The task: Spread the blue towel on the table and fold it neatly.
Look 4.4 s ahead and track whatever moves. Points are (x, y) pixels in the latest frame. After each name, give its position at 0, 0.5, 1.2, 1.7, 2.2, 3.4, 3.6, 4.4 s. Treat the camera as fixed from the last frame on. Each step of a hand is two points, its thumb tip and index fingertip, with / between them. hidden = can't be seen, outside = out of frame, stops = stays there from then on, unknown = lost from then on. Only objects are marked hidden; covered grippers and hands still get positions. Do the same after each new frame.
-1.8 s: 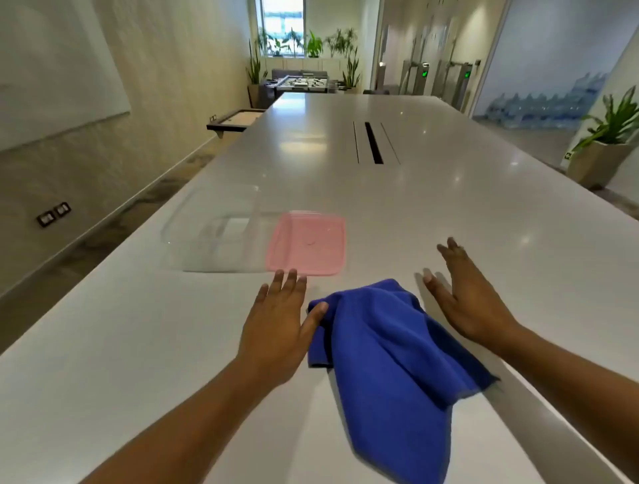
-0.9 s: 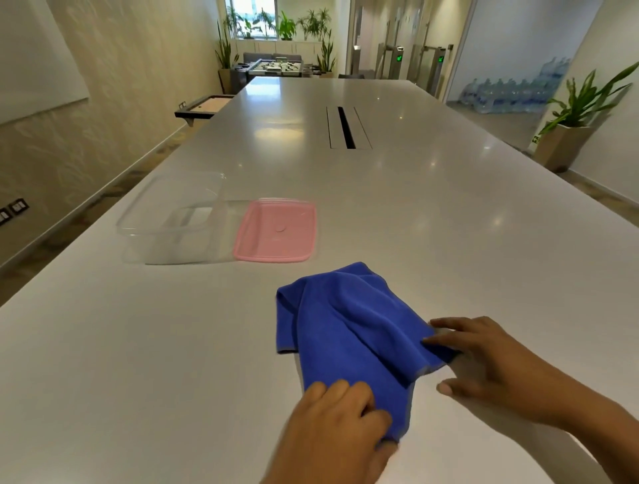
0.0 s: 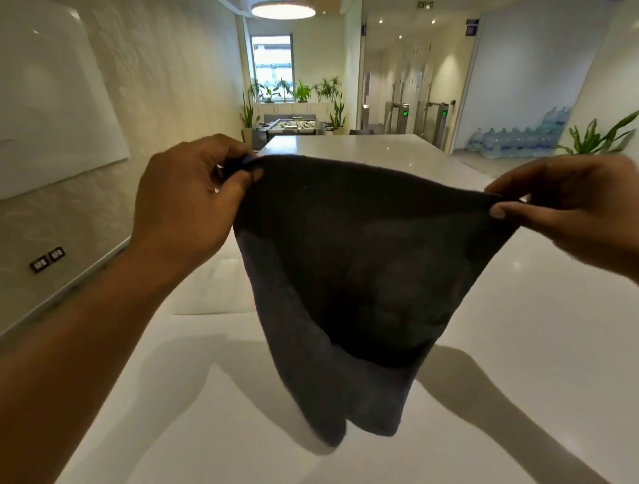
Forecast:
blue and gray towel: (364, 284) (359, 300) (353, 318) (349, 363) (355, 383) (368, 377) (368, 377) (388, 369)

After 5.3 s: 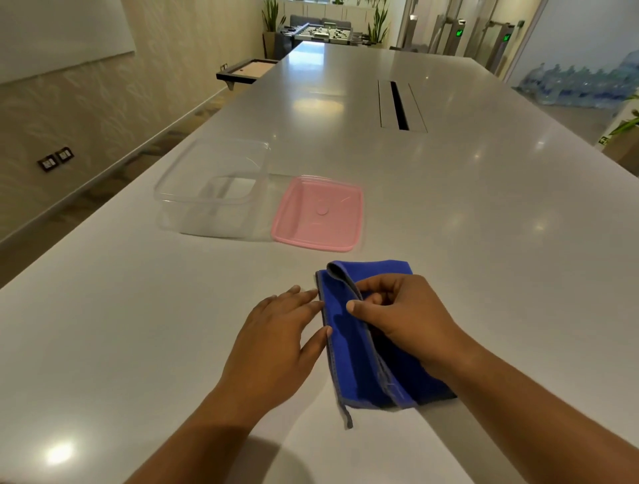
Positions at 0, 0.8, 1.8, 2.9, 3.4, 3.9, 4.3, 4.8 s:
blue and gray towel: (377, 339) (388, 337) (392, 306) (399, 312) (390, 328) (357, 328) (356, 318) (354, 322)
left hand: (332, 324)/(331, 292) (359, 284)/(362, 265) (389, 330)/(388, 287) (428, 378)/(404, 343) (338, 333)/(337, 293) (337, 338)/(342, 300) (335, 340)/(345, 310) (319, 308)/(332, 285)
right hand: (350, 302)/(349, 293) (384, 239)/(369, 252) (403, 341)/(418, 341) (435, 306)/(446, 289) (419, 306)/(424, 275) (349, 328)/(346, 286) (331, 338)/(330, 299) (351, 320)/(332, 330)

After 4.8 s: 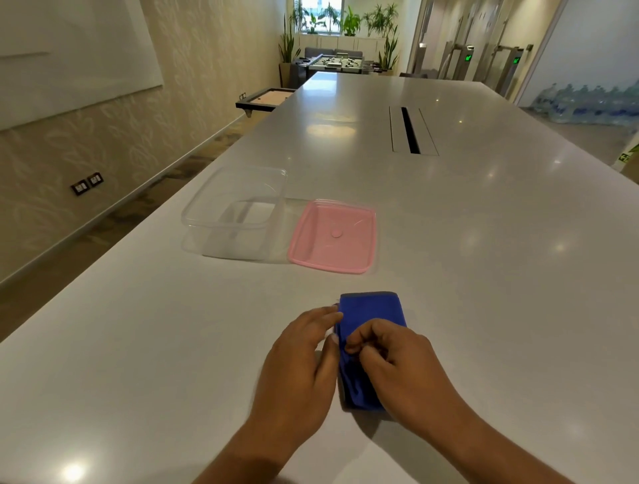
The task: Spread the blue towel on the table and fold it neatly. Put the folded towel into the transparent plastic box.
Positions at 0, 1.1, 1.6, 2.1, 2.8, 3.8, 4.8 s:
blue and gray towel: (369, 344) (372, 352) (372, 352) (379, 358) (335, 314) (212, 158) (234, 215)
left hand: (335, 330)/(347, 307) (380, 401)/(359, 298) (381, 402)/(359, 297) (381, 402)/(357, 297) (289, 302)/(297, 321) (212, 154)/(220, 145) (235, 225)/(246, 207)
right hand: (366, 343)/(348, 352) (358, 357)/(367, 293) (356, 351)/(369, 289) (401, 343)/(412, 313) (370, 323)/(358, 283) (244, 161)/(239, 155) (240, 223)/(254, 207)

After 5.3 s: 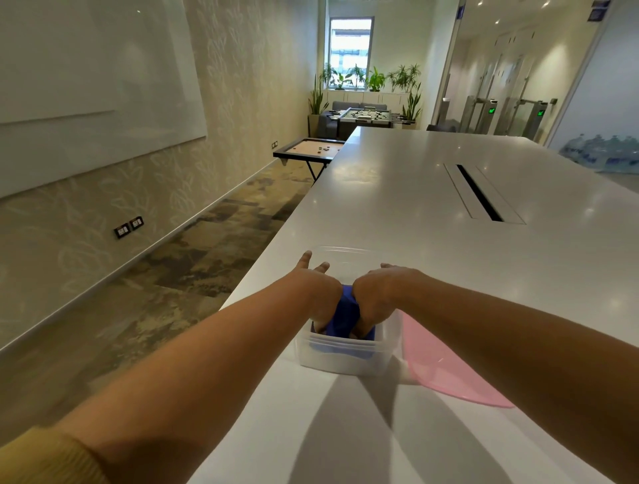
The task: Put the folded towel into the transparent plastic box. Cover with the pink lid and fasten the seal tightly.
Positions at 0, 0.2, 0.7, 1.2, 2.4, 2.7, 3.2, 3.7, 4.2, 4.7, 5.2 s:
pink plastic lid: (444, 361) (444, 361) (444, 361) (444, 361) (449, 291) (462, 309) (475, 242) (386, 241) (349, 276) (347, 288) (347, 291)
left hand: (328, 321)/(339, 292) (330, 325)/(342, 290) (332, 326)/(341, 292) (342, 283)/(346, 250) (308, 323)/(292, 295) (310, 321)/(292, 294) (305, 317)/(290, 294) (317, 226)/(331, 241) (303, 261)/(303, 280) (305, 277)/(301, 302) (312, 246)/(294, 276)
right hand: (348, 329)/(350, 309) (349, 335)/(352, 313) (346, 331)/(344, 304) (336, 280)/(345, 267) (435, 299)/(451, 309) (475, 272)/(486, 288) (489, 225)/(493, 223) (438, 233)/(443, 220) (398, 269)/(396, 264) (385, 282)/(392, 278) (381, 264)/(384, 274)

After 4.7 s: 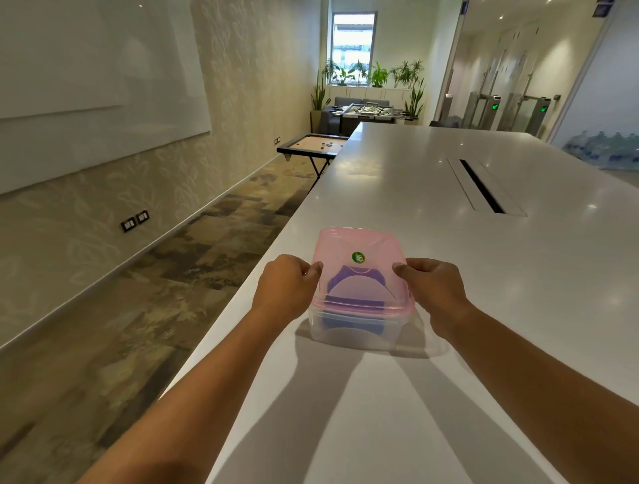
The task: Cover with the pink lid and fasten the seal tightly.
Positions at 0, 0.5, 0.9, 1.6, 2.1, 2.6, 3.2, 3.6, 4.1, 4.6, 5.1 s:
pink plastic lid: (359, 269) (358, 272) (361, 272) (358, 276) (358, 276) (357, 282) (358, 281) (358, 283) (355, 280) stops
left hand: (320, 259)/(316, 283) (326, 231)/(309, 260) (327, 230)/(326, 253) (324, 236)/(327, 255) (326, 237)/(323, 254) (331, 241)/(324, 265) (329, 243)/(321, 267) (328, 242)/(319, 267) (349, 252)/(329, 234) (346, 254)/(325, 234) (350, 248)/(327, 238)
right hand: (395, 264)/(400, 262) (390, 248)/(393, 258) (392, 241)/(383, 257) (394, 241)/(384, 260) (390, 249)/(385, 261) (388, 262)/(387, 282) (367, 290)/(388, 306) (375, 298)/(395, 305) (353, 259)/(376, 240) (348, 267)/(372, 240) (364, 251)/(382, 235)

